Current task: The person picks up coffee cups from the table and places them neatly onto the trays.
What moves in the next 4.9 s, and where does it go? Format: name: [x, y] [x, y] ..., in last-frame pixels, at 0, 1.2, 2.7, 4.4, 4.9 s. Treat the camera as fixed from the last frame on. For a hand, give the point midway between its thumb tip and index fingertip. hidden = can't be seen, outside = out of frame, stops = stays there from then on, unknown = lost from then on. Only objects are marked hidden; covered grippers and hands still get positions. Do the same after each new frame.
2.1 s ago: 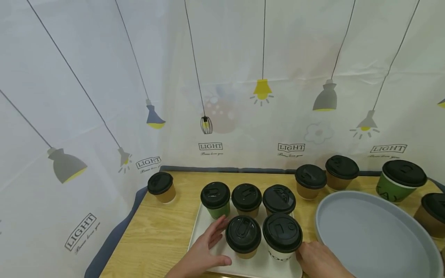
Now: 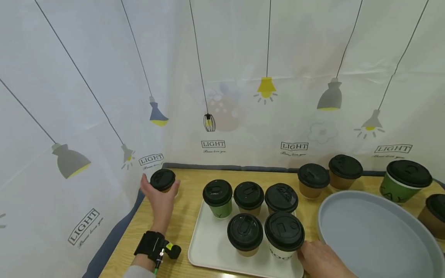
small brown paper cup with black lid: [163, 181] [164, 182] [171, 187] [208, 231] [208, 230]
left hand: [165, 174] [166, 180] [176, 185] [210, 225] [195, 224]

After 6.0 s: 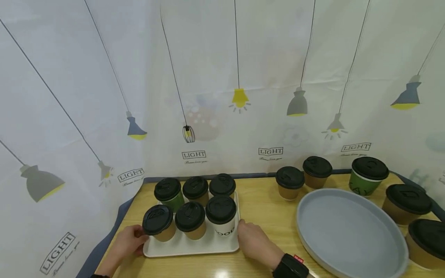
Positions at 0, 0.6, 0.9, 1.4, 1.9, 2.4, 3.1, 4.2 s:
small brown paper cup with black lid: [160, 223] [143, 215] stops
white rectangular tray: [194, 223] [176, 216] stops
round grey-blue tray: [351, 232] [351, 232] [351, 232] [351, 232] [352, 232] [339, 230] [333, 230] [293, 231]
small green paper cup with black lid: [170, 193] [153, 187] stops
small brown paper cup with black lid: [196, 191] [180, 184] stops
small brown paper cup with black lid: [222, 187] [204, 181] stops
small brown paper cup with black lid: [191, 220] [173, 212] stops
white printed paper cup with black lid: [222, 215] [201, 206] stops
left hand: [153, 232] [137, 224] [134, 224] [157, 216] [253, 222] [279, 207] [286, 206] [246, 211]
right hand: [241, 228] [220, 218] [223, 215] [279, 219] [301, 239] [296, 245] [341, 230] [329, 218]

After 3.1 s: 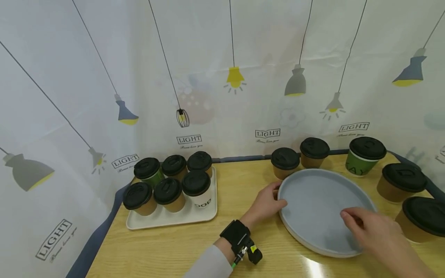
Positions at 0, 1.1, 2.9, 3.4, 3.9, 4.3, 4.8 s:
round grey-blue tray: [327, 212] [289, 212] stops
brown paper cup with black lid: [421, 219] [421, 219] hidden hidden [384, 201] [338, 189] [295, 181]
left hand: [282, 189] [243, 195] [246, 198] stops
right hand: [335, 212] [324, 199] unknown

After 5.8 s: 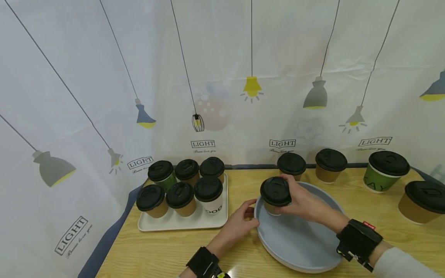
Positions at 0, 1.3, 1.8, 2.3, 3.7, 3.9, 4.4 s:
brown paper cup with black lid: [275, 195] [271, 198] [269, 202] [269, 209] stops
brown paper cup with black lid: [422, 202] [422, 202] [422, 202] [422, 202] [422, 199] [416, 198] [382, 198]
right hand: [274, 188] [329, 193] [339, 202] [366, 195] [420, 184] [412, 184] [372, 188]

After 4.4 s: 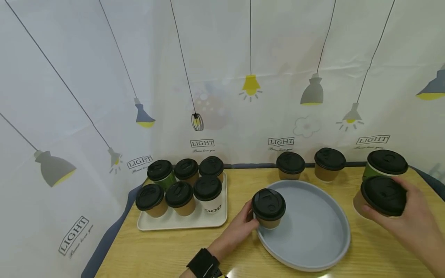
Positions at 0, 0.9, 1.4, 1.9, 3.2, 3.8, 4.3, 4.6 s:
brown paper cup with black lid: [268, 208] [269, 207] [269, 208] [269, 207] [269, 208] [269, 206] [269, 198] [269, 198]
brown paper cup with black lid: [380, 198] [318, 219] [300, 233] [294, 237] [286, 230] stops
right hand: [371, 188] [311, 210] [292, 224] [286, 230] [356, 184] [390, 164] [383, 162] [382, 162]

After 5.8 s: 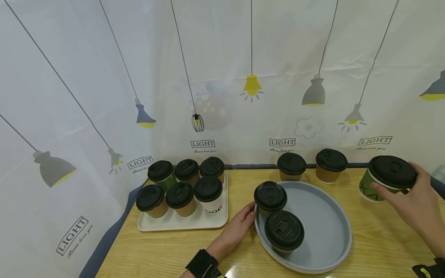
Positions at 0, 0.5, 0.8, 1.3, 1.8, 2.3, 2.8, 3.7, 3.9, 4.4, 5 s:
brown paper cup with black lid: [270, 199] [270, 199] [270, 199] [270, 199] [270, 199] [270, 199] [270, 199] [270, 199] [270, 199] [275, 192] [274, 191]
brown paper cup with black lid: [284, 232] [284, 232] [284, 232] [284, 232] [284, 232] [284, 232] [284, 232] [284, 232] [281, 233] [276, 225] [271, 224]
large green paper cup with black lid: [387, 178] [376, 190] [366, 202] [340, 227] [327, 239] [325, 241] [326, 240] [325, 240] [325, 240] [313, 242] [313, 242]
right hand: [384, 170] [367, 182] [362, 193] [337, 217] [323, 229] [318, 231] [319, 229] [346, 192] [348, 185] [337, 166] [329, 159]

